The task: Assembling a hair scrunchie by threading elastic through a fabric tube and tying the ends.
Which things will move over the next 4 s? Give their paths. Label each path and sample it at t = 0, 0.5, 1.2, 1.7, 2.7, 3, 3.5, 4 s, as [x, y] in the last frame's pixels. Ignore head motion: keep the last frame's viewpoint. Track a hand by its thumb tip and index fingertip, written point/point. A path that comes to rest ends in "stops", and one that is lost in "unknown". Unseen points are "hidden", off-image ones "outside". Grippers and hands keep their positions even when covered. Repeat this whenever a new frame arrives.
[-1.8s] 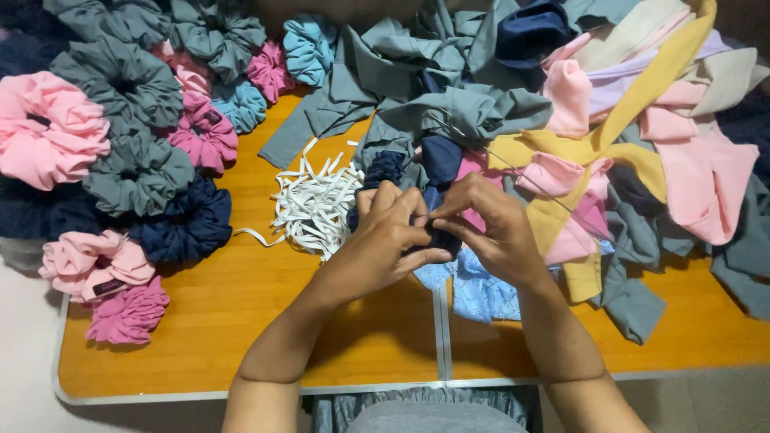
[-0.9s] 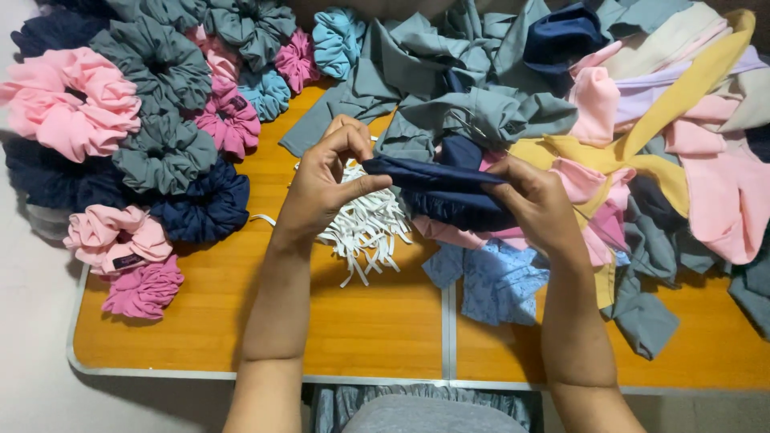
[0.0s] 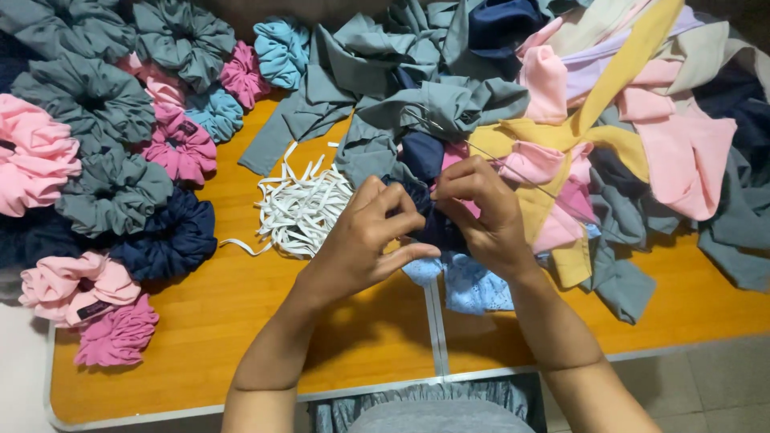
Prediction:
navy satin fabric tube: [431, 216] [418, 226] [411, 226] [405, 214] [418, 240] [422, 239] [412, 229] [414, 210]
left hand: [441, 248]/[417, 234] [434, 252]/[424, 254] [389, 231]/[365, 199] [243, 164]/[196, 159] [397, 248]/[377, 247] [392, 236]/[388, 234] [356, 210]/[347, 212] [394, 252]/[373, 159]
right hand: [435, 195]/[431, 193] [429, 208]/[417, 208] [422, 246]/[407, 185] [422, 210]/[410, 181] [404, 201]/[406, 194] [409, 197]/[409, 189] [423, 236]/[388, 187] [428, 217]/[416, 195]

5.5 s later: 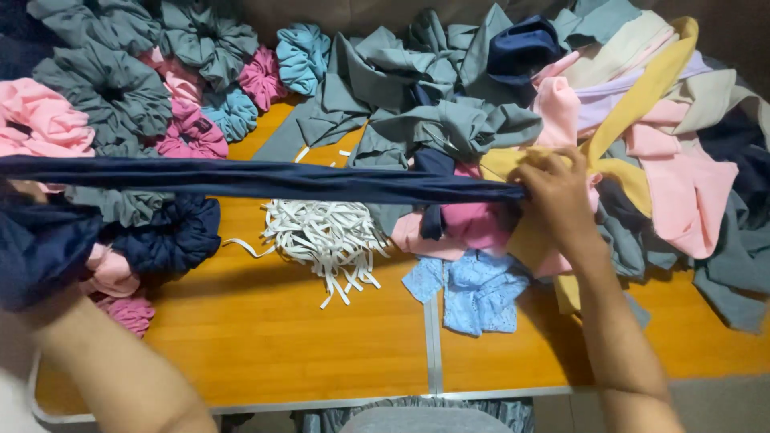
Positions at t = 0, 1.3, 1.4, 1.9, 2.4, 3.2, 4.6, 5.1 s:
navy satin fabric tube: [241, 179] [421, 185] [404, 178] [382, 164] [333, 168] [397, 251] [387, 75] [326, 136]
left hand: [21, 207]/[29, 185] [405, 201]/[422, 165] [363, 173]/[373, 149] [366, 209]/[386, 147] [292, 144]/[313, 109] [404, 249]/[432, 187] unknown
right hand: [518, 196]/[509, 178] [452, 202]/[449, 186] [459, 199]/[461, 192] [468, 209]/[462, 179] [494, 223]/[486, 181] [450, 257]/[457, 235] [519, 191]/[513, 181] [441, 212]/[433, 203]

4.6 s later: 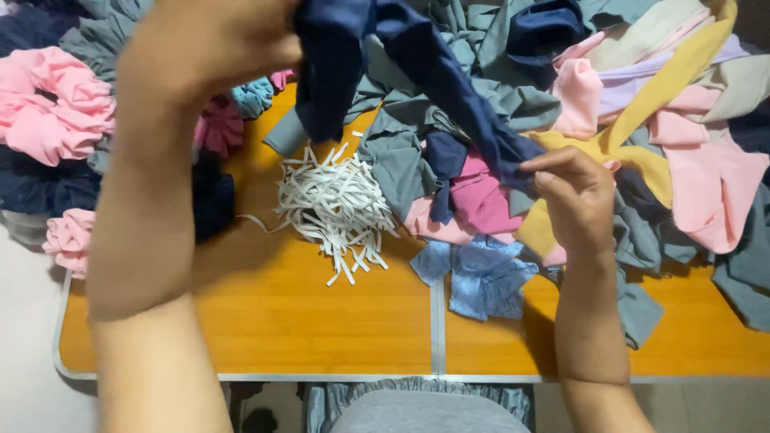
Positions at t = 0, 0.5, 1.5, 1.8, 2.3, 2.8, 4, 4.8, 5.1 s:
navy satin fabric tube: [403, 48] [339, 115] [327, 109] stops
white elastic strip: hidden hidden [401, 163] [425, 134] [405, 108] [426, 116] [426, 121] [418, 131] [429, 119]
thin metal wire threader: hidden hidden hidden hidden hidden [495, 217] [488, 223] [499, 234] [497, 231]
right hand: [534, 176]/[529, 166] [453, 196]/[444, 187] [401, 170]/[403, 164] [454, 135]/[454, 124] [470, 133]/[470, 124] [456, 142]/[452, 125] [427, 143]/[433, 127] [416, 140]/[418, 136] [431, 125]/[433, 125]

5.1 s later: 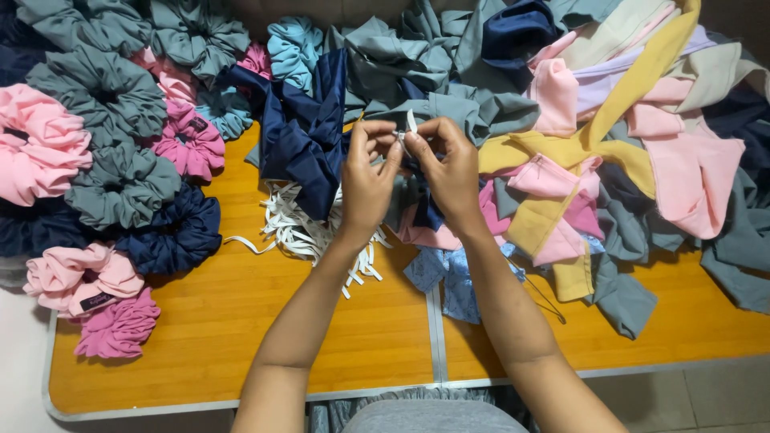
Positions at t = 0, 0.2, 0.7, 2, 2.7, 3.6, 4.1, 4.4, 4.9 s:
white elastic strip: [407, 127] [404, 126] [395, 132] [401, 144] [403, 134] [397, 131] [405, 151] [422, 152] [426, 148]
thin metal wire threader: [484, 235] [481, 231] [479, 234] [469, 222] [472, 218] [471, 218] [476, 228] [478, 236] [478, 237]
left hand: [394, 142]/[390, 129] [394, 138]/[380, 126] [383, 135]/[385, 129] [400, 146]/[395, 145] [403, 152]/[402, 147] [399, 145]/[394, 138] [407, 144]/[391, 159] [415, 150]/[400, 165] [418, 153]/[420, 160]
right hand: [409, 133]/[411, 133] [410, 130]/[413, 133] [403, 135]/[407, 135] [396, 141]/[395, 143] [402, 140]/[407, 135] [401, 151]/[399, 137] [417, 143]/[414, 140] [427, 150]/[422, 151] [424, 146]/[419, 149]

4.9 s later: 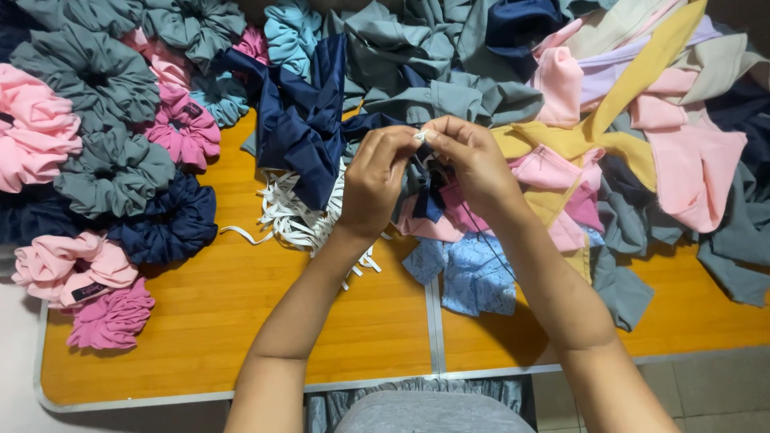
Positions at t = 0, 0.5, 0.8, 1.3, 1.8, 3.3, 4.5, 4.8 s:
white elastic strip: [422, 136] [414, 132] [412, 131] [407, 126] [410, 134] [407, 145] [390, 131] [394, 125]
thin metal wire threader: [474, 226] [472, 227] [470, 228] [469, 223] [470, 224] [469, 232] [429, 249] [429, 248]
left hand: [415, 140]/[416, 147] [414, 139]/[416, 138] [401, 132]/[399, 134] [397, 129]/[395, 126] [397, 129]/[404, 122] [405, 144]/[400, 139] [387, 132]/[385, 125] [388, 129]/[389, 119]
right hand: [421, 134]/[416, 137] [415, 133]/[409, 131] [420, 127]/[417, 122] [422, 112]/[418, 116] [419, 117]/[413, 115] [412, 144]/[414, 136] [391, 130]/[391, 121] [404, 115]/[398, 112]

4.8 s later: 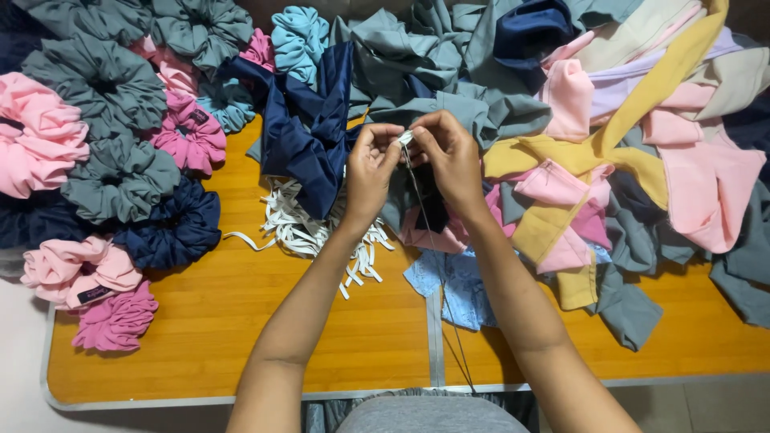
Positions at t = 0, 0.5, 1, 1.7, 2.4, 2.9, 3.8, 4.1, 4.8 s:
white elastic strip: [405, 138] [401, 136] [396, 126] [400, 122] [403, 136] [407, 132] [396, 141] stops
thin metal wire threader: [438, 265] [436, 262] [440, 264] [437, 263] [442, 268] [449, 255] [458, 256] stops
left hand: [400, 142]/[400, 131] [393, 142]/[391, 138] [392, 132]/[394, 129] [395, 132]/[395, 127] [400, 141]/[401, 130] [402, 143]/[401, 139] [401, 148]/[393, 135] [398, 150]/[390, 140] [398, 140]/[383, 147]
right hand: [416, 129]/[410, 126] [419, 127]/[418, 125] [412, 131]/[409, 125] [414, 131]/[411, 123] [417, 129]/[409, 122] [403, 134]/[410, 116] [405, 143]/[403, 136] stops

